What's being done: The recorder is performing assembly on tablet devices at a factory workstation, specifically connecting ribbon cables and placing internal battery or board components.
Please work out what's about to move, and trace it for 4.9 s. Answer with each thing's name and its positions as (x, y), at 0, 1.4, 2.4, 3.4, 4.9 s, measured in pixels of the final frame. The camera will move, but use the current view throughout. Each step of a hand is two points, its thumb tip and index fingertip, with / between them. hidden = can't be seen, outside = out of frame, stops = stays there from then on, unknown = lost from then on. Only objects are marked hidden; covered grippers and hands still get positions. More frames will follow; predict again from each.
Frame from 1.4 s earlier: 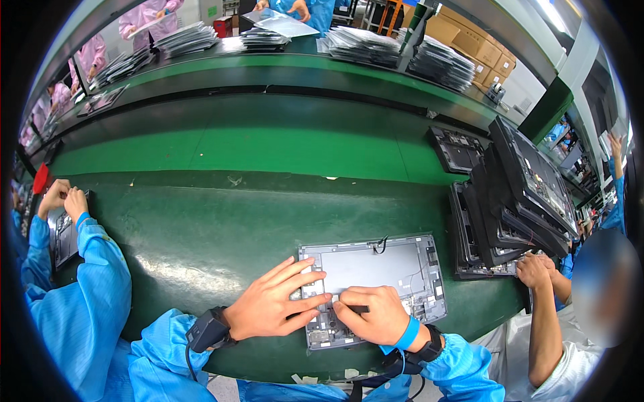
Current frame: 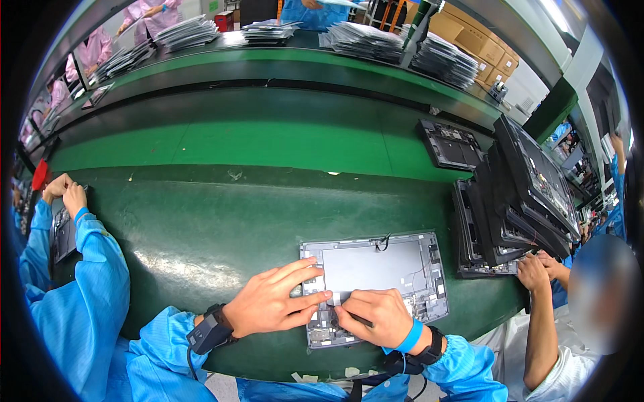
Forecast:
thin black pry tool: (358, 318) (384, 312) (380, 319) (380, 320) (453, 305)
left hand: (309, 309)/(329, 298) (310, 321)/(328, 310) (308, 321)/(326, 309) (309, 321)/(322, 309) (302, 318)/(312, 295)
right hand: (338, 313)/(347, 313) (365, 309)/(374, 312) (361, 312)/(373, 315) (360, 316)/(373, 314) (429, 284)/(422, 265)

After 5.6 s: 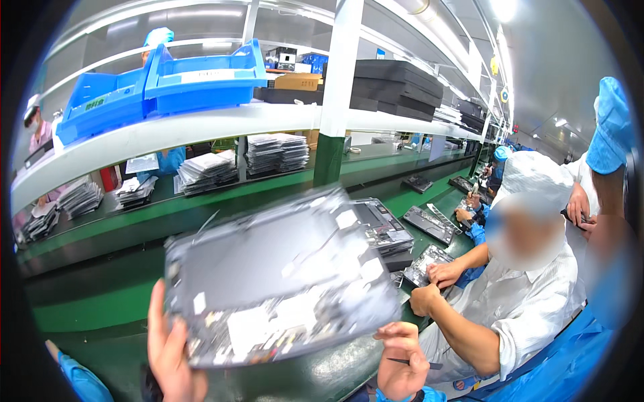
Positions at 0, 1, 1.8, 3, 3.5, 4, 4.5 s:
open gray tablet chassis with circuit board: (280, 281) (356, 218) stops
open tablet chassis with black battery: (230, 257) (230, 257) (203, 315) (163, 271) stops
thin black pry tool: (399, 361) hidden (277, 296) (273, 345) hidden hidden hidden
left hand: (174, 322)/(167, 282) (201, 276)/(190, 277) (180, 349)/(184, 341) (180, 299)/(185, 295) (117, 317)/(122, 309) (127, 324)/(134, 312) (129, 341)/(135, 325)
right hand: (422, 354)/(381, 343) (257, 252)/(265, 242) (260, 290)/(255, 286) (253, 337)/(249, 343) (348, 332)/(338, 326) (435, 250)/(437, 255) (419, 252)/(413, 259)

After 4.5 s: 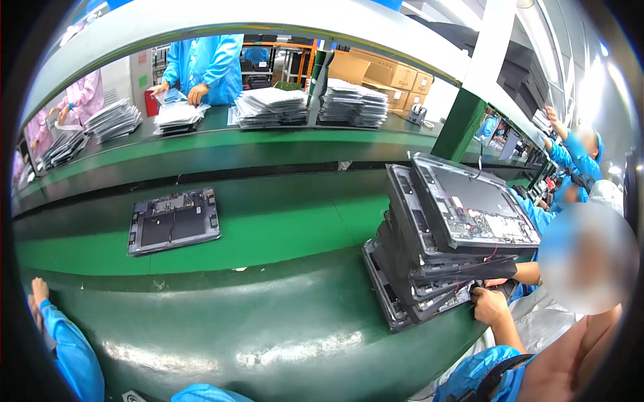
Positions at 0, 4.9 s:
left hand: (125, 376)/(134, 364) (236, 316)/(229, 293)
right hand: (494, 255)/(487, 262) (238, 341)/(239, 350)

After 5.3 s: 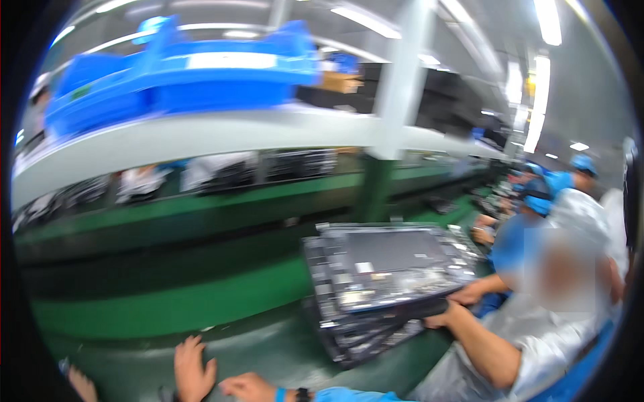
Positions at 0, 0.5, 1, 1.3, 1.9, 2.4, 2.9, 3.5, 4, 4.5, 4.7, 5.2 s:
right hand: (223, 385)/(225, 391) (237, 379)/(238, 390) (227, 382)/(233, 391) (224, 381)/(229, 389) (219, 381)/(224, 388) (216, 379)/(225, 389) (214, 380)/(224, 389) (215, 380)/(222, 387) (211, 379)/(220, 387) (214, 381)/(220, 388) (214, 382)/(221, 389) (231, 382)/(234, 390)

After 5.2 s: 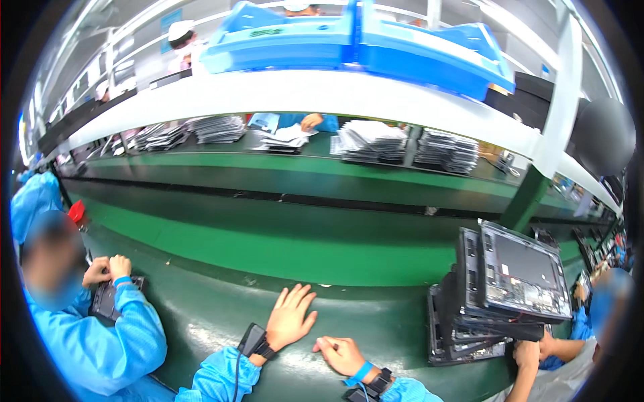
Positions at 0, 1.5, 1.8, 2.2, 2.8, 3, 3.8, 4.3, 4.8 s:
thin black pry tool: (334, 347) (356, 343) hidden hidden hidden hidden (339, 351) hidden hidden
left hand: (315, 314)/(312, 294) (305, 294)/(299, 277) (309, 293)/(303, 275) (297, 296)/(290, 282) (287, 291)/(283, 275) (279, 294)/(278, 276) (294, 298)/(289, 280) (293, 300)/(292, 281) (271, 291)/(274, 275)
right hand: (318, 341)/(313, 349) (335, 337)/(332, 350) (341, 333)/(338, 346) (323, 336)/(316, 347) (307, 335)/(306, 345) (303, 335)/(302, 343) (321, 342)/(315, 350) (319, 347)/(317, 354) (299, 339)/(303, 347)

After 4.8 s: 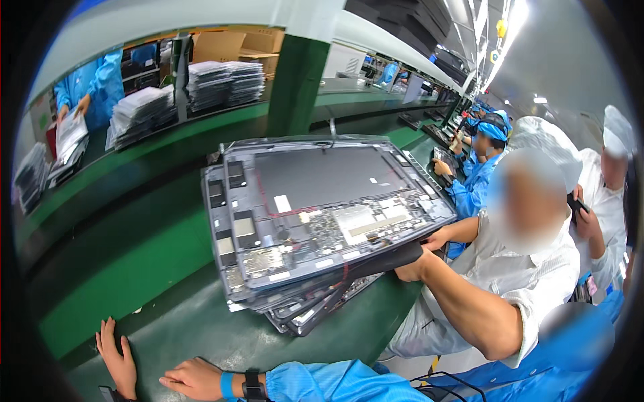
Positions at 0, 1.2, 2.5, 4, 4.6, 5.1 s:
open tablet chassis with black battery: hidden hidden hidden (234, 174) (212, 184) (109, 337)
left hand: (119, 341)/(110, 323) (118, 337)/(107, 321) (126, 320)/(118, 307) (224, 201)/(206, 198) (209, 199)/(204, 209) (153, 335)/(149, 330)
right hand: (163, 380)/(176, 383) (155, 375)/(167, 380) (159, 377)/(169, 379) (240, 380)/(241, 375) (198, 364)/(205, 370) (210, 339)/(211, 340)

